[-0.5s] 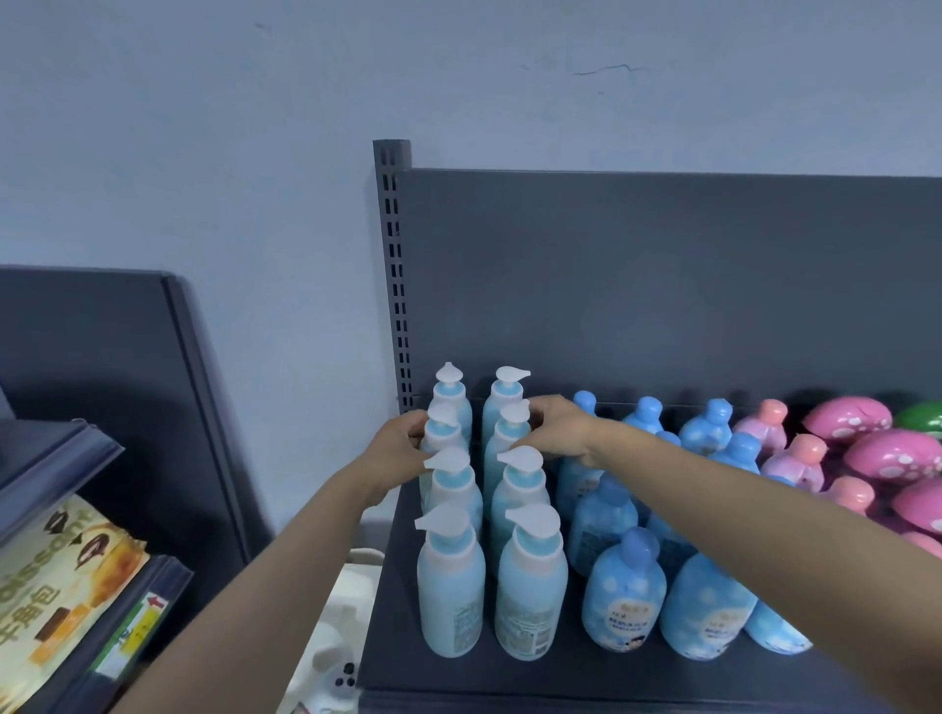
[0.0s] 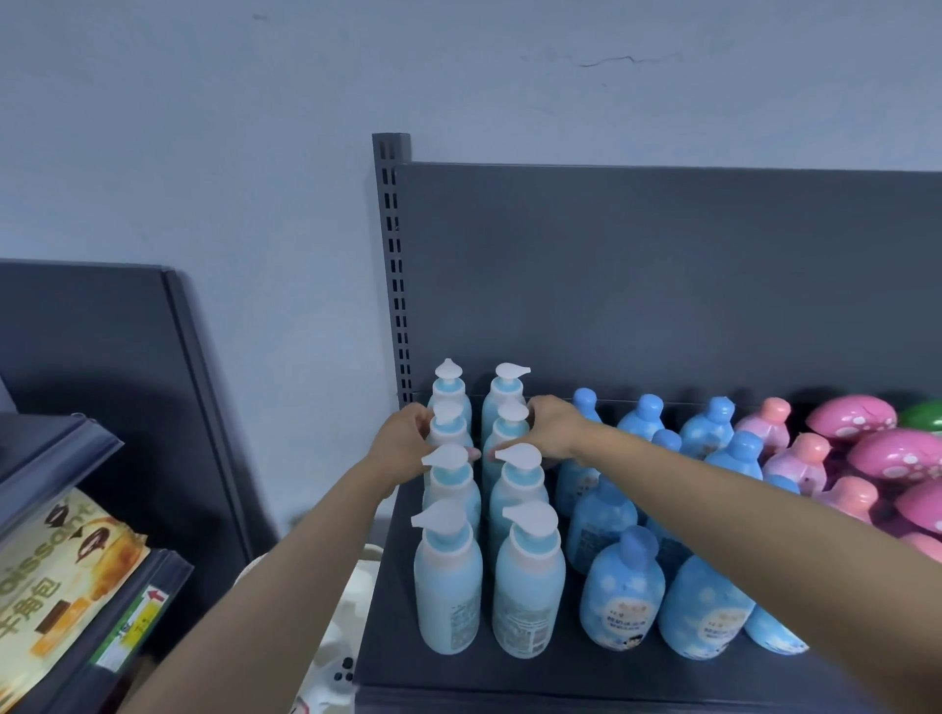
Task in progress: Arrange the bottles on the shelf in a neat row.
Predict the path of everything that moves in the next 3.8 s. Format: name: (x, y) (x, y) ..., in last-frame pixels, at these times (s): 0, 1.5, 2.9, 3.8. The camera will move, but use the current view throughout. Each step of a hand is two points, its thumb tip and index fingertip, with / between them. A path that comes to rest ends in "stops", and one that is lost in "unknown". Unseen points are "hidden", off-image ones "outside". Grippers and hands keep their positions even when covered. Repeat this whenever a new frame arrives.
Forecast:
left hand: (474, 454)/(443, 432) (480, 415)/(448, 394) (450, 434)/(460, 404) (482, 639)/(437, 547)
right hand: (490, 452)/(516, 435) (490, 409)/(506, 383) (497, 424)/(491, 394) (494, 634)/(557, 548)

